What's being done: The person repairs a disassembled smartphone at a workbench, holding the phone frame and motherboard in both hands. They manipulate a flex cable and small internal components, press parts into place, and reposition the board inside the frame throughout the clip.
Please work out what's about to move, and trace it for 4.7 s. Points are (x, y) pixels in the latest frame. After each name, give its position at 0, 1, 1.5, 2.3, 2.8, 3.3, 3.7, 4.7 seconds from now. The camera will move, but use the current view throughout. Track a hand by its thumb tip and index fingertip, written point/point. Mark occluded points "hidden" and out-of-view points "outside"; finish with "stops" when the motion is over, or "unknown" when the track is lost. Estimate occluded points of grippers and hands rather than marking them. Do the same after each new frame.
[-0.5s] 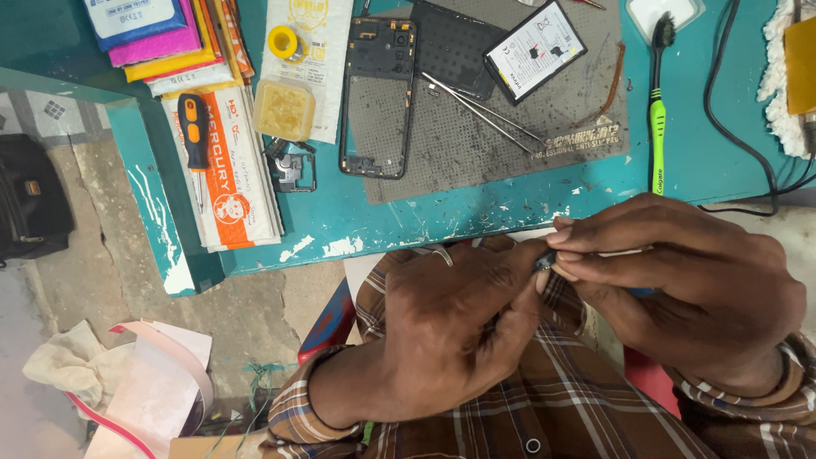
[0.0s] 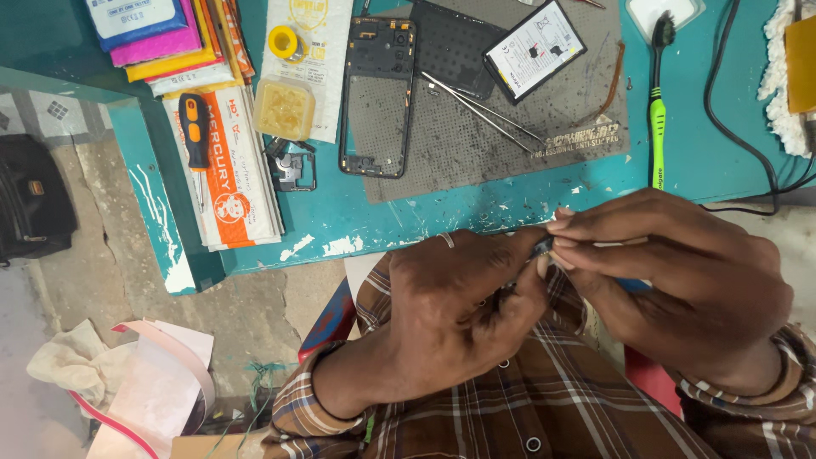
opened smartphone chassis with motherboard and flex cable: (541, 255) (527, 273) (498, 240) (502, 193) (474, 177) (483, 172) (475, 168) (492, 189)
left hand: (533, 269)/(540, 233) (531, 222)/(545, 194) (502, 176)/(512, 162) (366, 197)/(347, 175) (376, 170)/(352, 152) (470, 219)/(448, 181) (446, 207)/(421, 131) (432, 183)/(440, 158)
right hand: (556, 264)/(569, 244) (561, 225)/(549, 205) (533, 192)/(513, 156) (570, 198)/(578, 182) (544, 167)/(557, 154) (521, 84)/(535, 69) (487, 213)/(478, 145) (486, 232)/(485, 213)

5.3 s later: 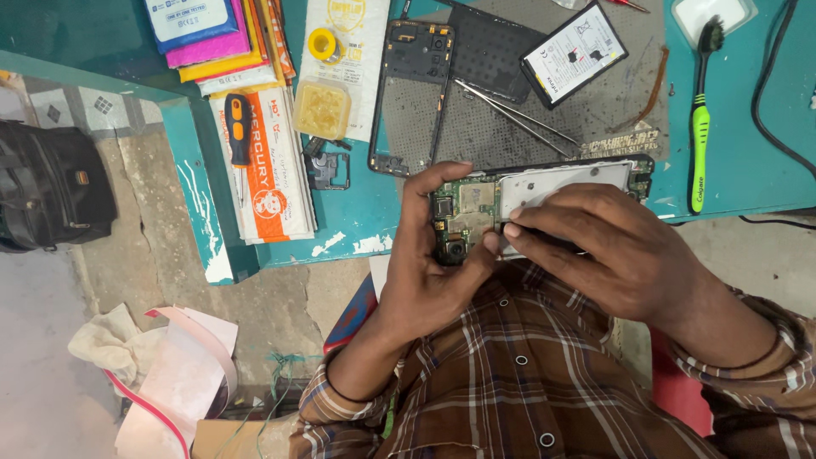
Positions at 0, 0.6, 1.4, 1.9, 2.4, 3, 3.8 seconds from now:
opened smartphone chassis with motherboard and flex cable: (538, 208) (537, 208) (544, 211) (540, 216) (537, 219) (542, 227) (546, 221)
left hand: (491, 235)/(462, 171) (492, 231)/(456, 169) (495, 240)/(458, 190) (493, 246)/(458, 193) (493, 243)/(459, 189) (484, 242)/(461, 187) (497, 246)/(466, 193)
right hand: (536, 261)/(511, 233) (541, 266)/(516, 235) (520, 267)/(522, 230) (546, 273)/(526, 238) (553, 272)/(530, 233) (566, 279)/(541, 247) (551, 280)/(530, 250)

